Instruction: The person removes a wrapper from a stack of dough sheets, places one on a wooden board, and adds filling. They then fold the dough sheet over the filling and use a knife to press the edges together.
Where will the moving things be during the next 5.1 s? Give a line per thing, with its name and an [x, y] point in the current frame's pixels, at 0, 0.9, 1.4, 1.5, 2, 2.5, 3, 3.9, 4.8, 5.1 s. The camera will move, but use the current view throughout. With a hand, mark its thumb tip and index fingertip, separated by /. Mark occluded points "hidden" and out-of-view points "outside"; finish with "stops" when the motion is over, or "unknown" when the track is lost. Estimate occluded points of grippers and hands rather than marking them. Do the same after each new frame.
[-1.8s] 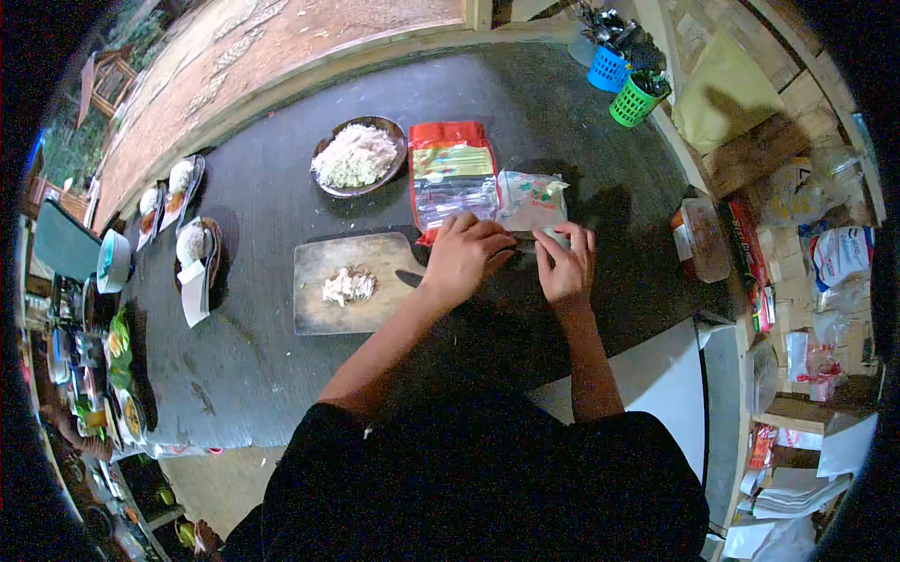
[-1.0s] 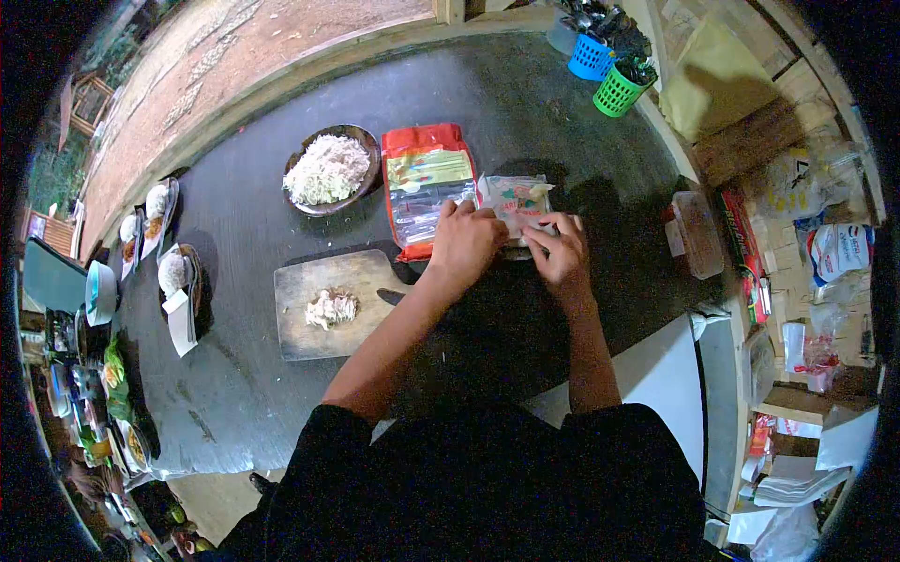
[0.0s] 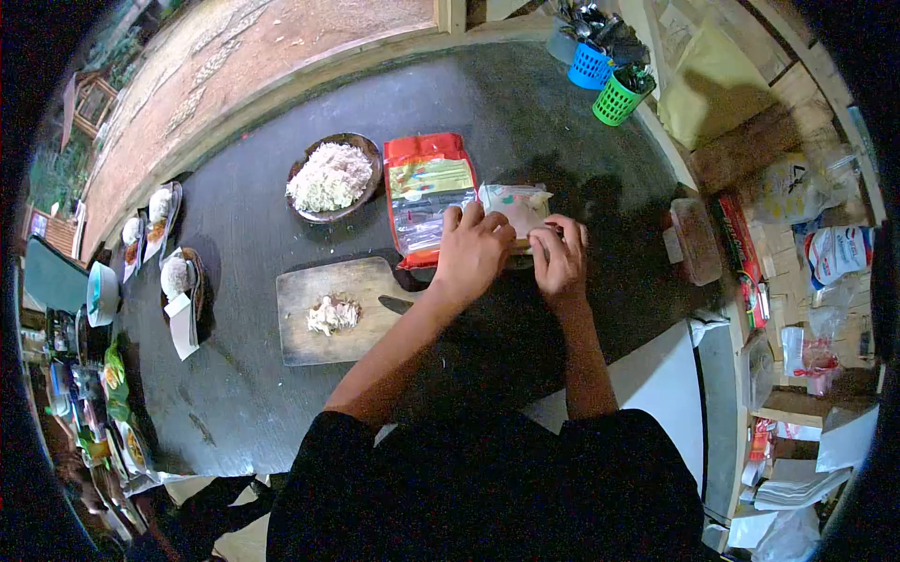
thin pale dough sheet: [520, 247] [358, 364] [338, 364] [338, 365] [346, 361] stops
clear printed plastic dough wrapper: [515, 211] [500, 233] stops
left hand: [505, 245]/[504, 238] [347, 354]/[341, 339] [314, 356]/[306, 341] [320, 349]/[313, 336] [325, 346]/[323, 336] [326, 346]/[323, 339] [325, 350]/[321, 345] [331, 346]/[330, 343] [320, 339]/[320, 341] [320, 351]/[323, 349]
right hand: [533, 237]/[536, 231] [366, 341]/[359, 329] [343, 349]/[334, 331] [344, 342]/[327, 323] [352, 334]/[347, 326] [354, 335]/[352, 329] stops

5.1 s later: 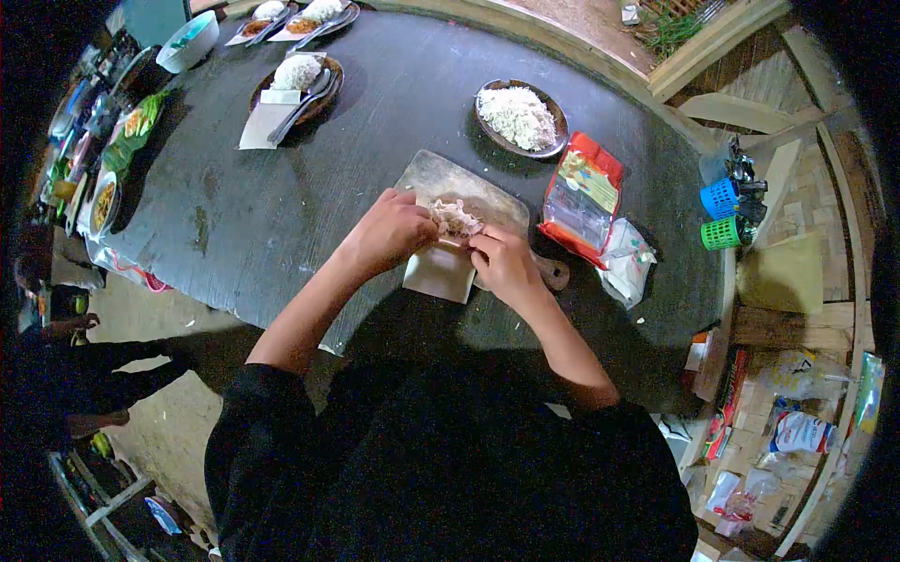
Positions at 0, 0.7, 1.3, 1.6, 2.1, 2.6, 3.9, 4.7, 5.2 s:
thin pale dough sheet: [440, 271] [440, 272] [444, 269] [444, 269] [448, 273] [446, 267] [451, 259] stops
left hand: [425, 241]/[427, 241] [425, 243]/[427, 240] [426, 252]/[420, 251] [425, 251]/[426, 243] [421, 263]/[423, 260] [426, 247]/[427, 243] [425, 251]/[430, 242] [432, 259]/[428, 250] [437, 260]/[430, 254]

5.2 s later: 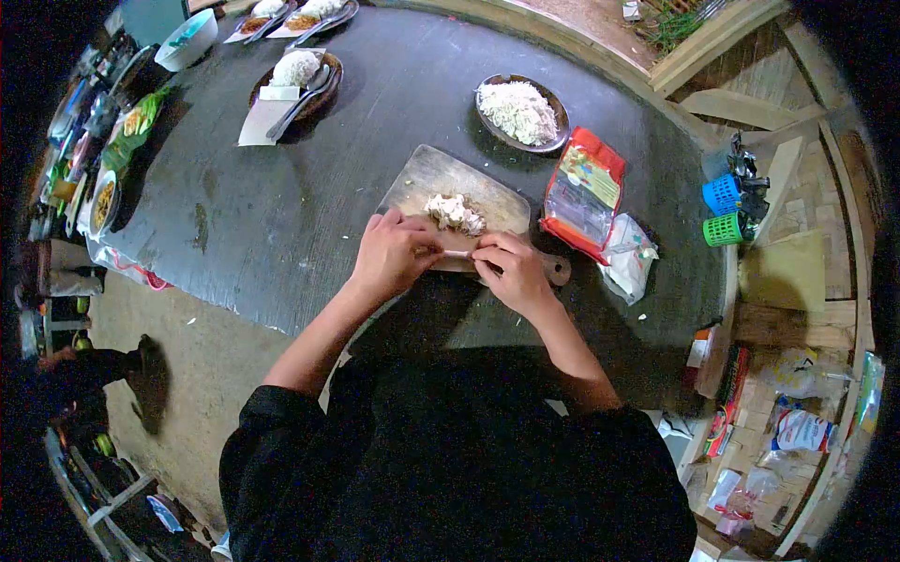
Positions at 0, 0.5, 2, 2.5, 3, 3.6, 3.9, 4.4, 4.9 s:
thin pale dough sheet: [456, 256] [460, 245] [476, 257] [461, 248] [414, 226] stops
dark-bladed kitchen knife: hidden hidden [534, 272] [521, 275] [472, 272] [460, 274] [454, 269] [442, 255] [464, 263]
left hand: [437, 256]/[431, 249] [439, 248]/[440, 240] [476, 261]/[463, 256] [459, 254]/[453, 249] [412, 232]/[404, 229] stops
right hand: [477, 265]/[477, 258] [478, 255]/[480, 245] [537, 288]/[542, 270] [525, 308]/[527, 282] [481, 303]/[483, 265] [472, 316]/[469, 273] [469, 315]/[465, 269] [455, 295]/[452, 255] [473, 304]/[471, 263]

